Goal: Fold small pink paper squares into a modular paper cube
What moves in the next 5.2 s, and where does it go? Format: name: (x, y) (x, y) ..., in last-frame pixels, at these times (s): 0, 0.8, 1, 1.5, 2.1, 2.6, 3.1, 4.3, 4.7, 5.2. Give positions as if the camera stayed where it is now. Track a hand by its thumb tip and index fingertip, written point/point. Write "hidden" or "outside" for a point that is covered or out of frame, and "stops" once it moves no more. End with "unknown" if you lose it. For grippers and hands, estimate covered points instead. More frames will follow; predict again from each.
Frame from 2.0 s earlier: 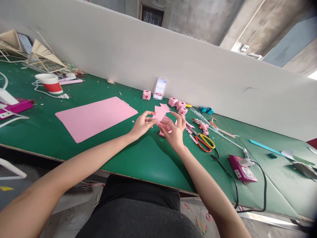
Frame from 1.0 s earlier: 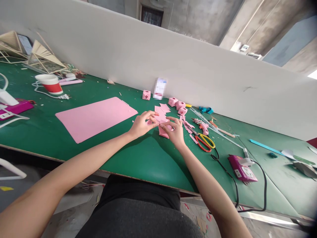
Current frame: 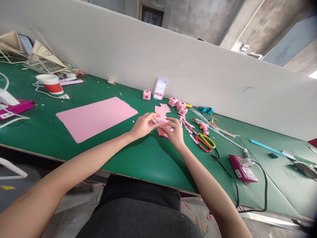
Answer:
left hand: (160, 125)/(159, 118) (158, 121)/(155, 112) (160, 122)/(155, 114) (157, 123)/(155, 115) (156, 121)/(156, 113) (156, 122)/(159, 115) (158, 124)/(158, 113) (158, 122)/(155, 116) (158, 124)/(157, 117) (160, 124)/(158, 117)
right hand: (160, 124)/(160, 126) (165, 121)/(167, 119) (164, 122)/(166, 121) (159, 125)/(164, 126) (162, 123)/(162, 126) (162, 124)/(159, 123) (159, 125)/(158, 126) (159, 125)/(158, 125) (157, 126)/(160, 125) (161, 125)/(162, 125)

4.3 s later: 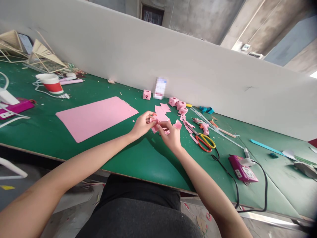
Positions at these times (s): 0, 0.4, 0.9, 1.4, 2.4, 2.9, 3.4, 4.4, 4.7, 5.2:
left hand: (158, 121)/(156, 116) (158, 123)/(158, 116) (160, 124)/(159, 116) (158, 123)/(157, 117) (158, 123)/(155, 116) (157, 125)/(158, 118) (160, 130)/(162, 122) (161, 126)/(158, 117) (160, 127)/(160, 117) (159, 128)/(161, 120)
right hand: (159, 125)/(158, 125) (157, 125)/(161, 125) (161, 124)/(163, 124) (160, 126)/(162, 129) (162, 121)/(159, 128) (158, 126)/(159, 127) (161, 129)/(162, 131) (161, 122)/(159, 123) (160, 125)/(159, 124) (159, 127)/(161, 128)

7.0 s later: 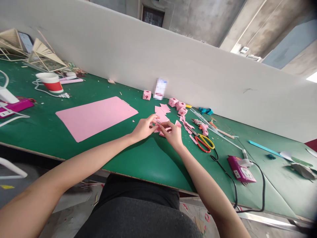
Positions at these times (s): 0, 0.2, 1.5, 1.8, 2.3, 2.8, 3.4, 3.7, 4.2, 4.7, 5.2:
small pink paper square: (158, 126) (159, 128) (156, 123) (158, 125) (159, 127) (159, 126) (158, 127) (158, 124) (158, 128) (152, 121) (158, 128)
left hand: (159, 126)/(159, 119) (159, 126)/(160, 119) (155, 120)/(155, 114) (157, 122)/(157, 115) (156, 125)/(161, 116) (157, 124)/(159, 114) (157, 125)/(161, 116) (158, 124)/(158, 114) (158, 125)/(159, 114) (150, 117)/(148, 106) (157, 126)/(158, 115)
right hand: (160, 125)/(160, 126) (161, 127)/(160, 128) (169, 125)/(169, 126) (163, 124)/(163, 126) (160, 126)/(161, 130) (162, 126)/(163, 129) (161, 126)/(161, 125) (161, 125)/(160, 126) (160, 127)/(159, 128) (166, 127)/(168, 128) (160, 126)/(160, 129)

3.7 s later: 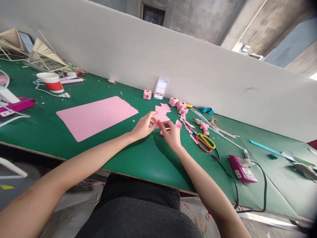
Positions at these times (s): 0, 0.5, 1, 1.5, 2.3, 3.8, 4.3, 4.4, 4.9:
small pink paper square: (158, 124) (158, 128) (152, 121) (159, 127) (159, 127) (152, 123) (169, 124) stops
left hand: (158, 123)/(159, 114) (158, 125)/(159, 114) (151, 117)/(148, 106) (157, 126)/(159, 114) (158, 125)/(158, 115) (145, 118)/(152, 114) (157, 129)/(162, 126) (156, 127)/(160, 126) (157, 129)/(160, 128)
right hand: (161, 124)/(160, 126) (160, 126)/(160, 127) (167, 126)/(169, 128) (161, 126)/(161, 129) (162, 125)/(162, 128) (168, 121)/(165, 126) unknown

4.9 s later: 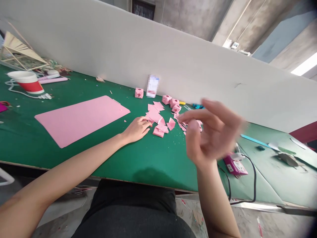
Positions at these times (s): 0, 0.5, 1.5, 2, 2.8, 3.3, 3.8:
small pink paper square: (161, 123) (161, 122) (154, 123) (151, 126) (151, 129) stops
left hand: (149, 128)/(153, 128) (148, 126)/(152, 126) (150, 118)/(148, 118) (152, 128)/(147, 116) (151, 125)/(151, 118) (151, 123)/(150, 120) (151, 122)/(148, 117)
right hand: (192, 123)/(186, 112) (163, 126)/(164, 123) (154, 129)/(155, 119) (152, 132)/(150, 123) (156, 131)/(150, 123) (151, 130)/(151, 129) (152, 128)/(152, 128)

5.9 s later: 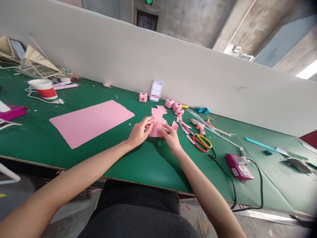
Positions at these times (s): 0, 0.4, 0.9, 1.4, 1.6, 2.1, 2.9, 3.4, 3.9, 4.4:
left hand: (154, 125)/(154, 120) (155, 125)/(153, 120) (157, 126)/(153, 120) (157, 125)/(152, 119) (158, 127)/(153, 120) (159, 131)/(155, 122) (158, 126)/(152, 119) (157, 127)/(153, 118) stops

